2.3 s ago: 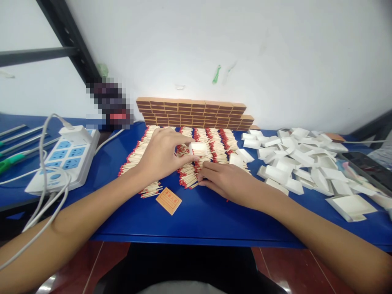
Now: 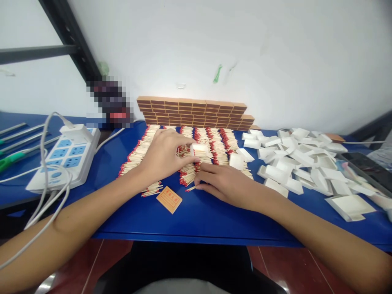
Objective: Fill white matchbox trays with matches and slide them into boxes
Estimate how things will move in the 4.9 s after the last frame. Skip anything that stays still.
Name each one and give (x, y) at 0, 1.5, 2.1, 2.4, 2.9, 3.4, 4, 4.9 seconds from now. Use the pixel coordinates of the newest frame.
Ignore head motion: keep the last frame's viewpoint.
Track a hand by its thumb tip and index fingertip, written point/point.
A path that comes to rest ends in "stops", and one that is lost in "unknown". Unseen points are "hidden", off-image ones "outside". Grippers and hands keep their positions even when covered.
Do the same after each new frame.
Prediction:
white matchbox tray: (200, 150) (201, 150) (199, 147) (200, 148) (197, 153) (206, 161) (199, 145) (199, 146)
red-tipped matchstick: (192, 189) (206, 159) hidden hidden hidden hidden hidden hidden
red-tipped matchstick: hidden hidden hidden (201, 178) (207, 165) (207, 159) hidden hidden
left hand: (201, 157)/(195, 146) (204, 160)/(198, 147) (200, 156)/(195, 145) (200, 156)/(194, 146) (197, 162)/(194, 148) (208, 173)/(206, 157) (202, 151)/(194, 140) (200, 153)/(193, 143)
right hand: (198, 185)/(197, 186) (212, 163)/(215, 165) (208, 176)/(210, 178) (208, 176)/(209, 179) (212, 165)/(215, 168) (213, 159)/(214, 160) (201, 184)/(198, 184) (200, 182)/(200, 184)

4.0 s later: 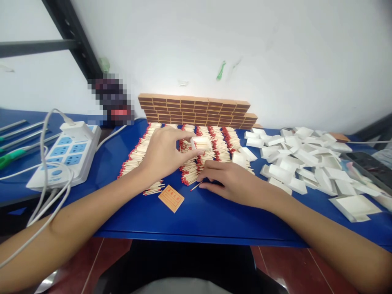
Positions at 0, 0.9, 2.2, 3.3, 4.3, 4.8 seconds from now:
white matchbox tray: (201, 144) (201, 145) (201, 145) (201, 147) (206, 158) (208, 159)
red-tipped matchstick: hidden hidden hidden (195, 186) (208, 157) (208, 157)
left hand: (205, 150)/(196, 139) (202, 151)/(195, 142) (202, 151)/(196, 142) (201, 155)/(196, 143) (206, 169)/(205, 155) (209, 170)/(209, 157)
right hand: (203, 183)/(200, 183) (202, 181)/(202, 183) (199, 181)/(197, 181) (201, 184)/(202, 186) (216, 155)/(217, 158) (214, 156)/(214, 158)

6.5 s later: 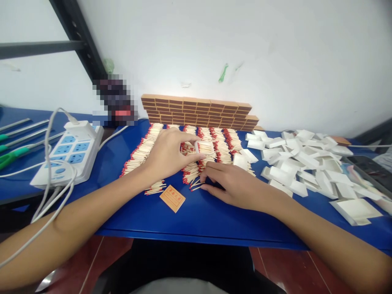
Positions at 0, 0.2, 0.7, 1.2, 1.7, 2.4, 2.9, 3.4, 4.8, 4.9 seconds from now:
white matchbox tray: (205, 148) (205, 148) (205, 152) (208, 154) (209, 153) (210, 158) (205, 145) (205, 146) (209, 157) (209, 157)
red-tipped matchstick: (196, 189) (197, 188) (209, 161) (210, 153) hidden hidden hidden hidden hidden hidden
red-tipped matchstick: hidden (196, 182) (196, 182) (196, 182) (196, 182) (196, 182) (196, 182) (195, 188) (209, 157) (209, 157)
left hand: (205, 157)/(201, 142) (205, 157)/(200, 143) (204, 162)/(201, 149) (212, 165)/(208, 150) (212, 165)/(208, 151) (216, 168)/(209, 157) (207, 153)/(200, 142) (208, 154)/(201, 142) (215, 170)/(208, 157) (215, 170)/(208, 158)
right hand: (204, 185)/(204, 186) (203, 185)/(206, 187) (215, 162)/(218, 165) (218, 155)/(219, 158) (217, 160)/(218, 163) (215, 159)/(218, 163) (205, 181)/(203, 181) (202, 183)/(197, 184) (216, 159)/(217, 160) (216, 160)/(216, 160)

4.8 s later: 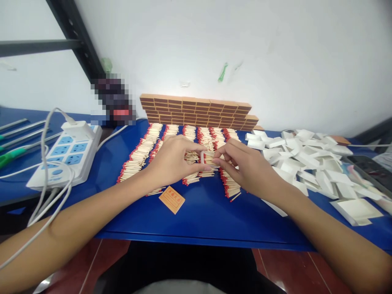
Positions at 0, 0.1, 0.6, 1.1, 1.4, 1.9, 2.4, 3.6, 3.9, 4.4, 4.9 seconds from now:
white matchbox tray: (209, 158) (209, 158) (202, 143) (203, 145) (203, 145) (202, 146) (208, 156) (204, 147) (205, 155) (208, 154) (205, 148)
red-tipped matchstick: hidden hidden hidden (192, 185) (192, 187) (193, 188) (210, 158) hidden hidden hidden hidden
red-tipped matchstick: hidden hidden hidden hidden hidden hidden hidden (194, 183) (209, 161) (209, 155) hidden
left hand: (215, 171)/(208, 158) (215, 171)/(208, 158) (206, 150)/(196, 140) (208, 152)/(197, 140) (208, 152)/(197, 140) (205, 153)/(197, 141) (214, 166)/(205, 158) (205, 154)/(198, 142) (204, 164)/(202, 152) (212, 164)/(206, 152) (207, 156)/(200, 144)
right hand: (216, 160)/(217, 161) (216, 160)/(216, 160) (199, 183)/(199, 183) (200, 182)/(202, 185) (198, 185)/(200, 188) (201, 184)/(204, 187) (218, 157)/(221, 160) (200, 181)/(202, 182) (216, 161)/(218, 162) (218, 158)/(216, 160) (201, 182)/(195, 180)

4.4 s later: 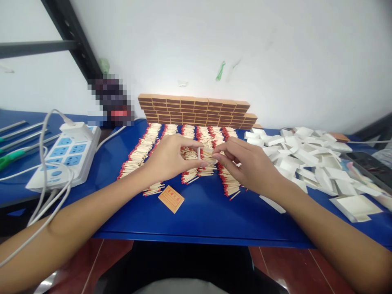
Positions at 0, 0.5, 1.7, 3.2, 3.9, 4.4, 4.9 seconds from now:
red-tipped matchstick: hidden hidden hidden (189, 187) (186, 186) (206, 156) hidden
left hand: (210, 163)/(204, 151) (205, 155)/(198, 143) (202, 162)/(199, 148) (205, 155)/(198, 142) (204, 156)/(198, 143) (208, 162)/(203, 150) (206, 154)/(199, 143)
right hand: (216, 157)/(215, 158) (200, 181)/(194, 179) (213, 160)/(213, 162) (195, 185)/(197, 187) (193, 184)/(194, 185) (215, 156)/(216, 158) (205, 170)/(203, 170)

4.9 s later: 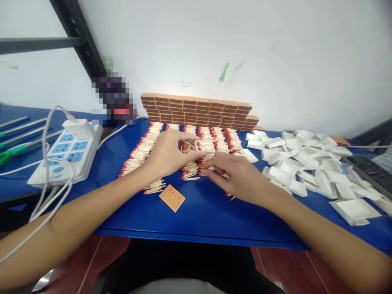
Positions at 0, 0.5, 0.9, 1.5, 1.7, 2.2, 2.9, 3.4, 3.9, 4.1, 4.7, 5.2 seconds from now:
red-tipped matchstick: hidden (192, 183) (192, 186) (192, 187) (199, 176) (207, 153) hidden hidden hidden hidden hidden hidden
red-tipped matchstick: hidden (192, 181) (192, 181) (192, 181) (192, 181) (192, 181) (192, 181) (190, 184) (188, 185) (195, 176) (207, 151) hidden
left hand: (207, 154)/(200, 143) (207, 154)/(199, 141) (206, 154)/(199, 142) (205, 155)/(198, 142) (200, 157)/(196, 142) (211, 163)/(205, 151) (206, 149)/(198, 148) (204, 151)/(200, 145) (207, 150)/(199, 144) (202, 153)/(197, 144) (209, 161)/(203, 156) (204, 152)/(197, 144)
right hand: (206, 170)/(204, 169) (200, 179)/(201, 182) (201, 185)/(203, 188) (199, 184)/(202, 185) (206, 173)/(207, 174) (214, 156)/(215, 157) (199, 180)/(198, 179) (197, 181)/(197, 183) (196, 182)/(197, 184) (203, 174)/(203, 175) (216, 156)/(212, 157) (197, 178)/(194, 178)

